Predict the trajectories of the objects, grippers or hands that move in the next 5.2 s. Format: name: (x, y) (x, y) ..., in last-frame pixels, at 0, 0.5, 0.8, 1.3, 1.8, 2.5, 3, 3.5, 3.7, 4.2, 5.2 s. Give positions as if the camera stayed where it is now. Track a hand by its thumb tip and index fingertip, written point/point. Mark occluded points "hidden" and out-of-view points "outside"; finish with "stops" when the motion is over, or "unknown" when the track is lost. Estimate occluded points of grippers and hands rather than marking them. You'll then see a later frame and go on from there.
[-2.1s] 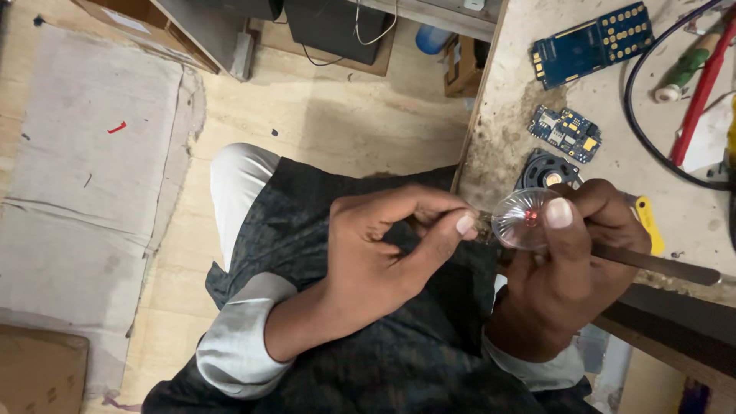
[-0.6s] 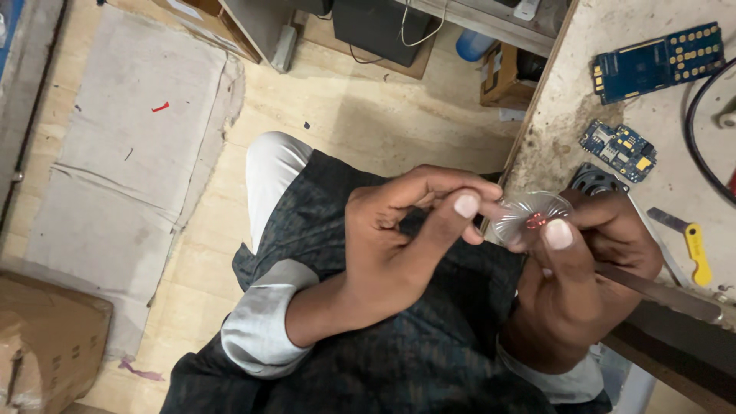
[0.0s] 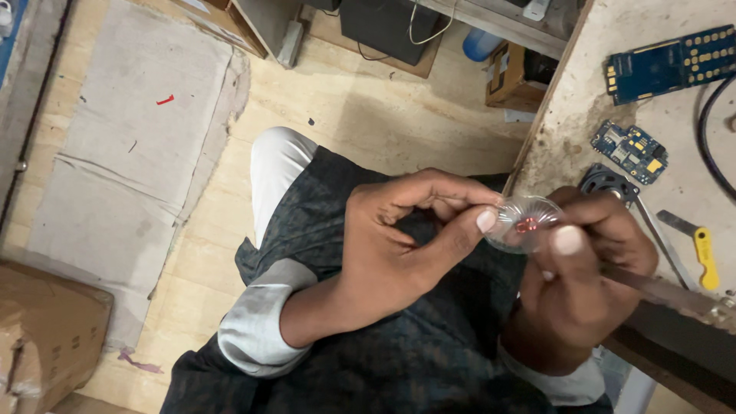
clear round speaker diaphragm with red coil: (524, 224) (489, 232) (428, 219) (390, 222) (398, 236) (381, 261) (377, 270) (370, 277) (363, 280) (365, 274) (369, 259)
metal tweezers: (627, 278) (609, 236) (530, 219) (453, 232) (450, 249) (418, 284) (408, 297) (401, 304) (395, 310) (402, 310) (415, 311)
left hand: (484, 215)/(490, 202) (466, 217)/(478, 198) (407, 200)/(413, 195) (378, 212)/(376, 199) (388, 222)/(387, 215) (378, 246)/(370, 243) (374, 253)/(371, 251) (370, 257)/(372, 256) (362, 258)/(366, 260) (360, 253)/(362, 255) (354, 242)/(356, 240)
right hand: (570, 229)/(553, 232) (531, 210)/(524, 207) (451, 190)/(460, 181) (401, 202)/(411, 177) (402, 214)/(416, 200) (377, 244)/(404, 237) (374, 260)/(402, 252) (372, 268)/(395, 257) (369, 278)/(390, 268) (373, 275)/(393, 266) (388, 275)/(408, 265)

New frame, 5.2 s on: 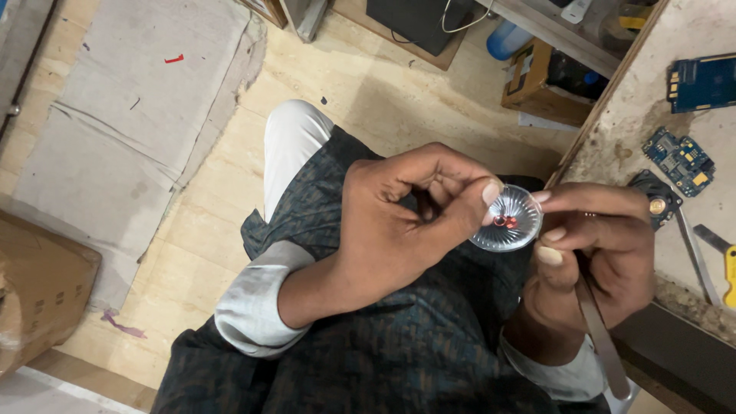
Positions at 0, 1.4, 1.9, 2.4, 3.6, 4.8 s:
clear round speaker diaphragm with red coil: (506, 219) (482, 249) (506, 255) (535, 247) (620, 246) (614, 212)
metal tweezers: (588, 299) (550, 317) (566, 332) (564, 328) (676, 339) (681, 296)
left hand: (487, 191)/(485, 190) (459, 233)/(459, 223) (492, 248)/(484, 232) (517, 250)/(505, 234) (597, 238)/(593, 225) (579, 207)/(580, 195)
right hand: (551, 241)/(561, 233) (515, 261)/(532, 252) (534, 278)/(575, 251) (529, 258)/(559, 250) (625, 255)/(659, 242) (644, 214)/(640, 218)

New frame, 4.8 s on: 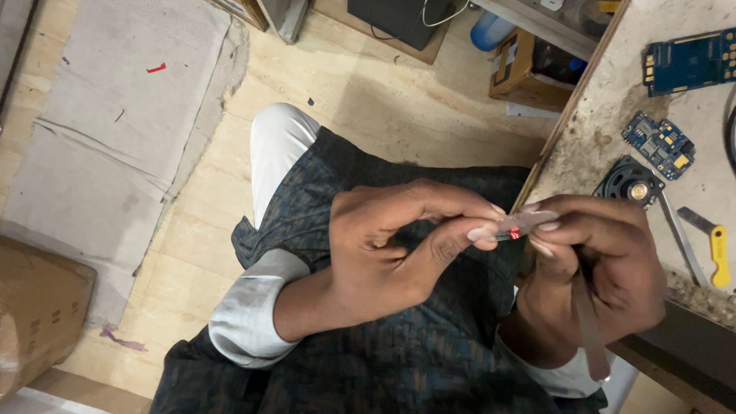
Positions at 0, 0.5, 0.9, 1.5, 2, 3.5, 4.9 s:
clear round speaker diaphragm with red coil: (520, 224) (501, 229) (494, 230) (484, 228) (477, 210) (465, 235) (436, 274)
metal tweezers: (582, 299) (561, 303) (552, 308) (539, 307) (542, 313) (547, 251) (483, 317)
left hand: (482, 223)/(485, 212) (461, 223)/(466, 213) (451, 223)/(458, 211) (446, 215)/(453, 206) (429, 200)/(440, 192) (461, 215)/(466, 201) (437, 256)/(440, 254)
right hand: (547, 225)/(553, 227) (526, 236)/(535, 233) (519, 240)/(529, 237) (513, 246)/(519, 241) (511, 245)/(520, 244) (482, 217)/(502, 184) (448, 260)/(471, 260)

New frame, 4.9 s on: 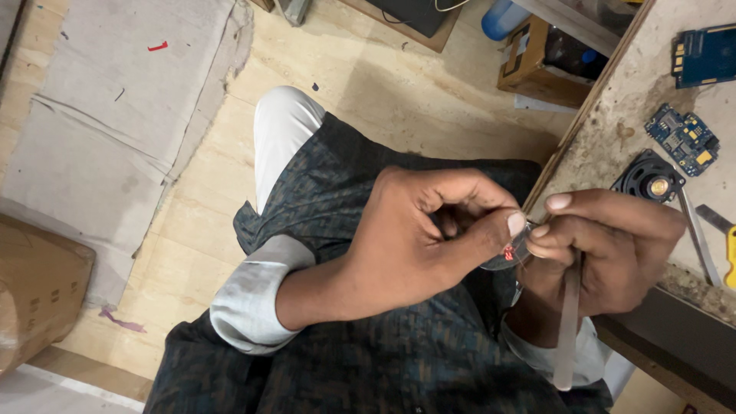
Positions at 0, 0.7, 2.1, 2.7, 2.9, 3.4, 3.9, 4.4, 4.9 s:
clear round speaker diaphragm with red coil: (508, 246) (486, 228) (524, 249) (533, 234) (542, 202) (579, 206) (579, 201) (587, 169) (589, 171)
metal tweezers: (570, 299) (554, 309) (620, 331) (608, 334) (659, 347) (675, 352) (711, 349) outside outside
left hand: (515, 223)/(516, 222) (476, 201)/(475, 206) (522, 232)/(534, 227) (521, 210)/(534, 207) (523, 177)/(538, 178) (553, 199)/(556, 184) (552, 193)/(555, 179) (570, 153)/(569, 137) (570, 157)/(571, 140)
right hand: (528, 229)/(546, 231) (519, 256)/(529, 240) (573, 264)/(576, 249) (566, 258)/(576, 248) (614, 269)/(618, 261) (624, 286)/(635, 271) (668, 276)/(670, 263) outside outside

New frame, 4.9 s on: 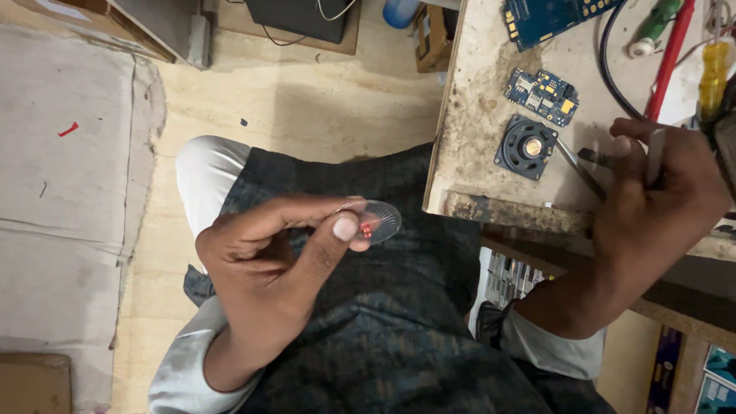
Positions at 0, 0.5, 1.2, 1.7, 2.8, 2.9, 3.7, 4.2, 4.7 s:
clear round speaker diaphragm with red coil: (369, 222) (353, 224) (340, 222) (338, 221) (329, 236) (329, 236) (319, 235) (310, 228) (304, 227)
metal tweezers: (654, 161) (565, 202) (402, 277) (398, 274) (380, 299) (381, 298) (370, 309) (365, 310) (359, 294)
left hand: (348, 218)/(351, 200) (335, 220)/(337, 201) (306, 235)/(316, 220) (308, 241)/(308, 228) (288, 264)/(282, 236) (289, 263)/(280, 233) (276, 254)/(272, 229) (270, 243)/(270, 225) (266, 245)/(260, 219)
right hand: (623, 156)/(624, 141) (563, 179)/(576, 171) (354, 221)/(368, 203) (344, 217)/(370, 213) (332, 244)/(362, 230) (337, 244)/(363, 227) (330, 241)/(349, 231) (326, 245)/(338, 237) (318, 243)/(339, 216)

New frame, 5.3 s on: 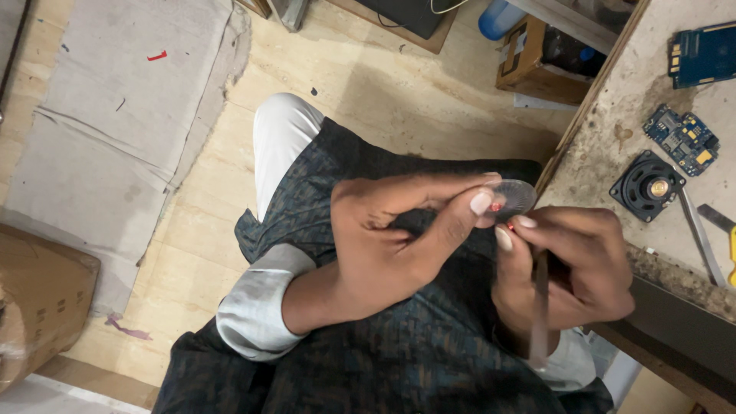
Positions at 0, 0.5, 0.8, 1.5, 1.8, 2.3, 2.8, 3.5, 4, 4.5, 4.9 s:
clear round speaker diaphragm with red coil: (505, 199) (506, 199) (508, 204) (504, 213) (504, 212) (533, 219) outside outside outside outside outside
metal tweezers: (541, 293) (545, 294) (540, 293) (557, 297) (550, 298) (658, 270) outside (734, 228) stops
left hand: (479, 196)/(485, 179) (483, 194)/(487, 179) (488, 203)/(490, 174) (481, 202)/(485, 189) (478, 204)/(488, 183) (512, 206)/(517, 185) outside outside outside outside outside
right hand: (503, 220)/(524, 218) (511, 229)/(537, 218) (507, 224)/(541, 212) (505, 234)/(530, 229) (511, 238)/(530, 238) outside outside unknown

